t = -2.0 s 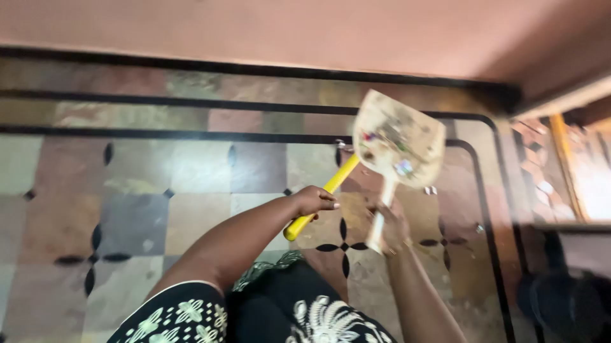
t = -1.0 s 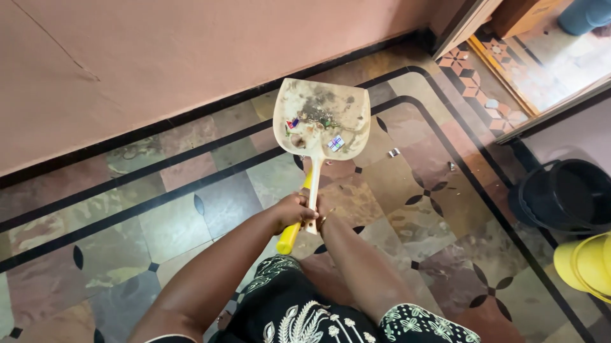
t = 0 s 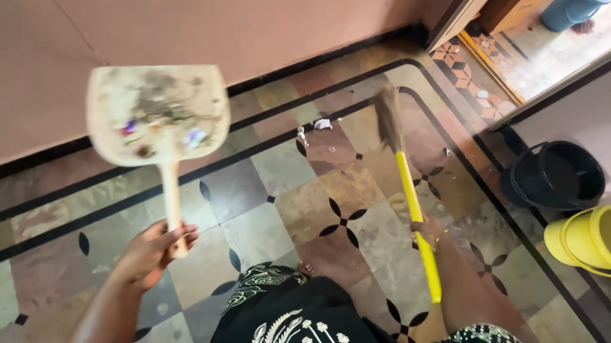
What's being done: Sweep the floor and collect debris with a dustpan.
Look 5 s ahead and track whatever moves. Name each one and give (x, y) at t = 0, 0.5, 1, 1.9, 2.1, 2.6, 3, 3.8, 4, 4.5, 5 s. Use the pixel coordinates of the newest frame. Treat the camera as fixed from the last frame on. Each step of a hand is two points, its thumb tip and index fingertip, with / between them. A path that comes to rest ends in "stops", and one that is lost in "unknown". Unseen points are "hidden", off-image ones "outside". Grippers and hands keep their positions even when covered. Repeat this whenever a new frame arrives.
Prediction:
cream plastic dustpan: (160, 129) (35, 186) outside (26, 219) (38, 213) (88, 228) (149, 211) (153, 225) (153, 221) (148, 225) (141, 216)
grass broom with yellow handle: (402, 162) (282, 180) (212, 246) (250, 229) (261, 254) (347, 175) (317, 235) (396, 181) (392, 199) (416, 203) (315, 271)
left hand: (182, 228)/(187, 226) (108, 288)/(106, 279) (70, 334)/(71, 319) (87, 317)/(88, 306) (95, 315)/(95, 305) (144, 320)/(145, 314) (202, 306)/(200, 299) (203, 322)/(201, 312) (201, 321)/(200, 313) (201, 320)/(198, 311) (203, 308)/(199, 300)
right hand: (411, 226)/(411, 218) (331, 237)/(328, 228) (243, 277)/(238, 257) (294, 285)/(289, 258) (304, 304)/(300, 279) (367, 230)/(371, 207) (392, 302)/(374, 270) (441, 245)/(436, 223) (458, 275)/(450, 249) (479, 268)/(470, 244) (402, 298)/(385, 277)

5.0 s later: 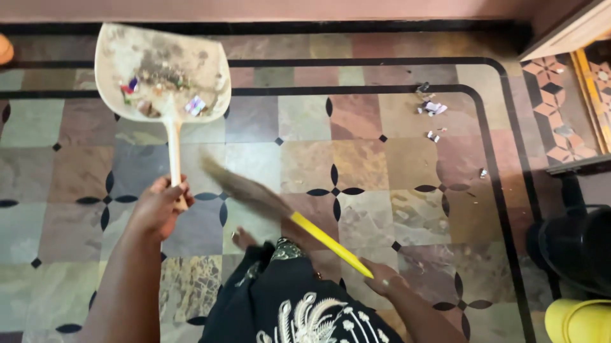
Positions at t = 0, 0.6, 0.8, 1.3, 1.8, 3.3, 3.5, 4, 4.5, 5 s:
cream plastic dustpan: (165, 86) (127, 25) (109, 3) (32, 6) outside outside outside outside outside outside
grass broom with yellow handle: (300, 220) (288, 151) (236, 160) (263, 69) (279, 89) (379, 105) (366, 90) (372, 133) (378, 103) (419, 129)
left hand: (184, 184)/(185, 179) (159, 140)/(157, 134) (144, 119)/(143, 113) (77, 107)/(79, 105) (133, 48)/(137, 50) outside outside (216, 10)/(221, 13) (230, 14)/(234, 16) (236, 14)/(241, 15)
right hand: (366, 281)/(361, 257) (346, 213)/(344, 191) (302, 181)/(293, 168) (274, 110)/(281, 104) (298, 142)/(309, 134) (354, 147)/(372, 145) (339, 148)/(358, 141) (357, 181)/(367, 178) (359, 165)/(370, 158) (395, 182)/(407, 178)

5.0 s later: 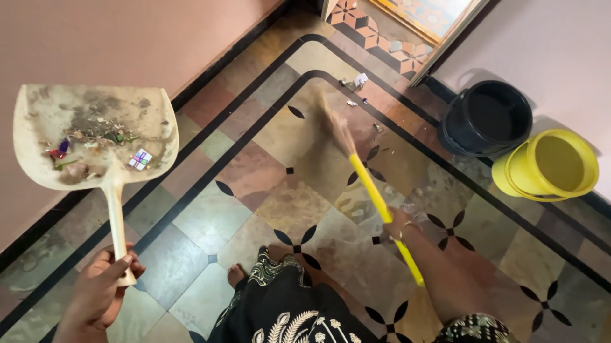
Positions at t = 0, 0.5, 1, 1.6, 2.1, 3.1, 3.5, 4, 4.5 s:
cream plastic dustpan: (99, 147) (94, 146) (32, 162) outside outside outside outside outside outside
grass broom with yellow handle: (357, 164) (296, 202) (301, 155) (217, 163) (214, 119) (228, 25) outside (230, 3) (246, 41)
left hand: (128, 256)/(130, 247) (131, 252)/(132, 242) (98, 270)/(97, 260) (8, 255)/(9, 249) outside (64, 24)/(74, 27) (80, 11)/(91, 15) (74, 24)/(85, 28) (62, 7)/(75, 15)
right hand: (384, 224)/(385, 208) (362, 269)/(357, 246) (347, 230)/(347, 202) (267, 197)/(265, 180) (243, 171)/(250, 156) (214, 68)/(222, 65) (220, 32)/(228, 29) (227, 38)/(230, 39) (229, 90)/(241, 82)

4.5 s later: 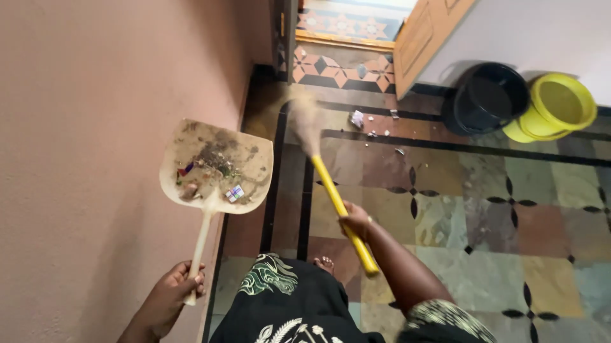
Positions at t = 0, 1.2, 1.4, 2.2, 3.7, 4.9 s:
cream plastic dustpan: (216, 175) (226, 158) (234, 165) (277, 113) (268, 119) (252, 98)
grass broom with yellow handle: (319, 165) (382, 257) (391, 212) (465, 300) (424, 184) (377, 165)
left hand: (201, 275)/(205, 268) (217, 254)/(219, 248) (222, 256)/(224, 250) (237, 184)/(240, 181) (240, 186)/(242, 184) (214, 161)/(216, 162)
right hand: (339, 220)/(337, 204) (447, 325)/(437, 304) (455, 277)/(442, 259) outside (430, 240)/(439, 233) (372, 217)/(382, 215)

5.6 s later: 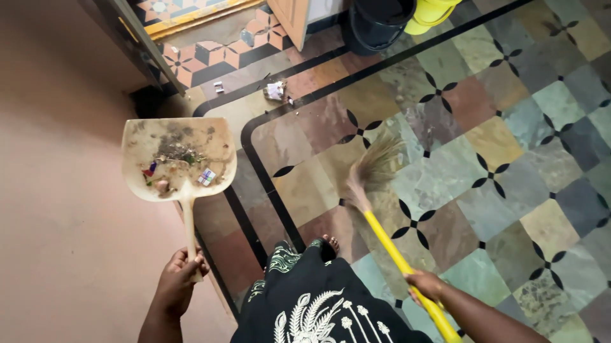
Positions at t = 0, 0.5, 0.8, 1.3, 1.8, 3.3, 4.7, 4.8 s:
cream plastic dustpan: (180, 167) (174, 192) (183, 192) (178, 190) (182, 189) (219, 133) (261, 59) (255, 61)
grass broom with yellow handle: (372, 221) (300, 150) (340, 150) (326, 211) (312, 138) (351, 209) (414, 111) (411, 113)
left hand: (199, 257)/(200, 249) (192, 286)/(194, 279) (201, 282)/(203, 275) (199, 279)/(201, 272) (202, 281)/(203, 274) (213, 225)/(216, 219) (279, 138)/(277, 136) (276, 138)/(273, 137)
right hand: (403, 274)/(402, 276) (314, 187)/(315, 190) (377, 212)/(374, 208) (358, 255)/(359, 266) (342, 196)/(339, 198) (382, 273)/(379, 277) (434, 177)/(440, 169) (431, 179)/(436, 171)

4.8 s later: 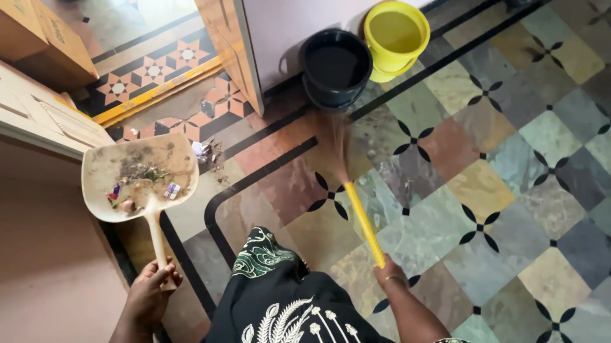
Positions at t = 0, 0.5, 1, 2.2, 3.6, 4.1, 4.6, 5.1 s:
cream plastic dustpan: (141, 183) (129, 194) (110, 213) (50, 260) outside outside outside outside
grass broom with yellow handle: (350, 190) (346, 166) (328, 156) (307, 256) hidden hidden (167, 138) (61, 122)
left hand: (168, 265)/(170, 260) (166, 274)/(167, 268) (152, 295)/(153, 287) outside/(88, 342) outside/(53, 342) (8, 294)/(17, 294) outside outside
right hand: (376, 267)/(383, 255) (373, 231)/(381, 224) (373, 207)/(377, 199) (339, 332)/(342, 328) unknown

